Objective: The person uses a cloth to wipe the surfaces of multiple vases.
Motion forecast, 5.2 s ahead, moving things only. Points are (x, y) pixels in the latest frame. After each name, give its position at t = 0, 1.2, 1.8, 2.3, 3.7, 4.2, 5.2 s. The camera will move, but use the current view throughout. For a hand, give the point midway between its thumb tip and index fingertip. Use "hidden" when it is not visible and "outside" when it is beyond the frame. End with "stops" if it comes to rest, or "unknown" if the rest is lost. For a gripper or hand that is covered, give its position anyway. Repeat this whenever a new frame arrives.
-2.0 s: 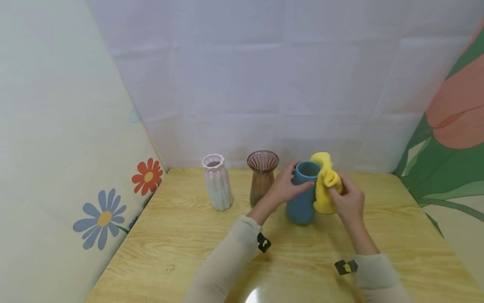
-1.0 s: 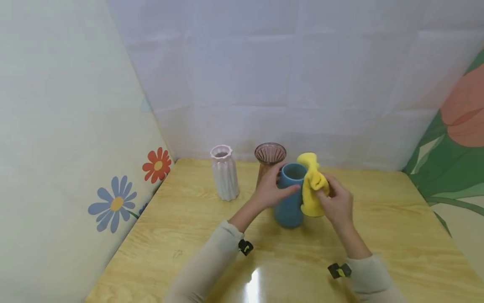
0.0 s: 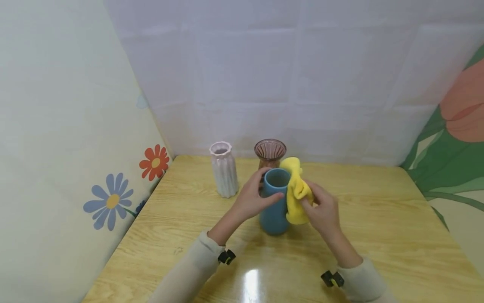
blue ceramic vase: (275, 203) (274, 205) (274, 205) (274, 205) (274, 205) (268, 204) (265, 203)
yellow cleaning cloth: (296, 191) (297, 206) (298, 216) (298, 221) (295, 187) (287, 192) (285, 205)
left hand: (270, 181) (268, 184) (268, 185) (267, 185) (266, 183) (261, 182) (258, 182)
right hand: (293, 189) (291, 205) (289, 214) (287, 224) (294, 186) (280, 201) (277, 214)

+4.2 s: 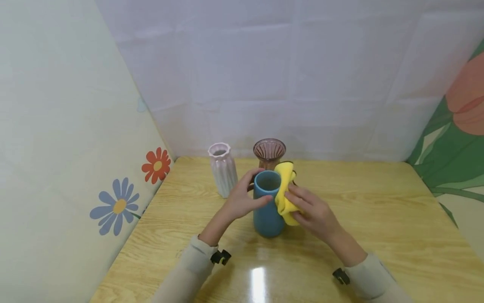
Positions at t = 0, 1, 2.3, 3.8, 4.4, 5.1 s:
yellow cleaning cloth: (287, 194) (285, 206) (295, 226) (283, 193) (282, 198) (283, 209)
right hand: (279, 203) (277, 216) (283, 228) (276, 195) (275, 203) (275, 215)

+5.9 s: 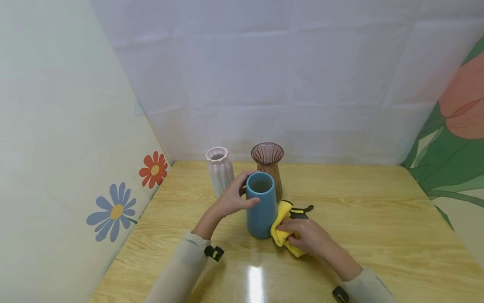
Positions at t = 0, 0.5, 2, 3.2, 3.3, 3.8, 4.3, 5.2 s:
yellow cleaning cloth: (287, 227) (297, 222) (279, 203) (281, 217) (282, 217) (285, 226) (291, 231) (290, 184)
right hand: (274, 233) (287, 214) (270, 207) (272, 218) (272, 219) (272, 226) (277, 229) (291, 182)

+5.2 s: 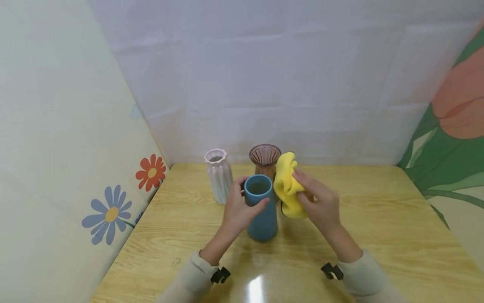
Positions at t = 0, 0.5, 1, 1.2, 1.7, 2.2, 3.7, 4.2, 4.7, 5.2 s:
yellow cleaning cloth: (289, 185) (280, 200) (280, 205) (281, 207) (282, 215) (287, 229) (289, 190) (281, 199) (280, 204) (281, 211)
right hand: (290, 182) (272, 200) (272, 208) (271, 211) (273, 218) (274, 229) (289, 186) (272, 199) (272, 206) (272, 213)

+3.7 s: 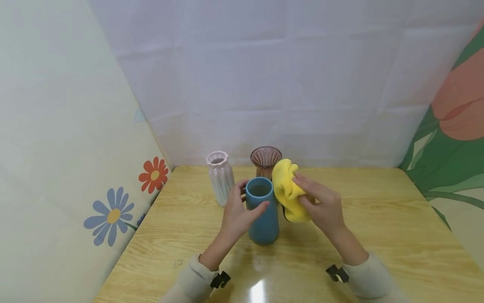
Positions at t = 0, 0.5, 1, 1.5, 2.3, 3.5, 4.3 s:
yellow cleaning cloth: (290, 190) (281, 200) (281, 204) (282, 211) (287, 230) (298, 197) (283, 199)
right hand: (289, 187) (273, 200) (273, 206) (273, 214) (274, 231) (299, 188) (278, 195)

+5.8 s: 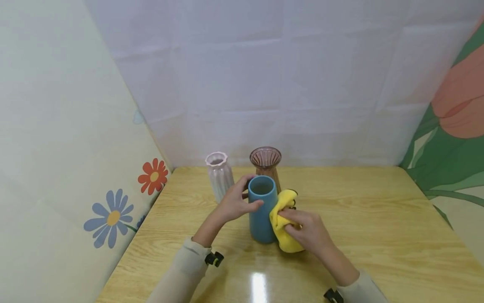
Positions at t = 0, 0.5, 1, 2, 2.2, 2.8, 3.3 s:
yellow cleaning cloth: (285, 221) (287, 229) (289, 234) (303, 224) (299, 205) (285, 198) (283, 203)
right hand: (274, 219) (274, 226) (274, 233) (291, 210) (296, 193) (281, 191) (275, 202)

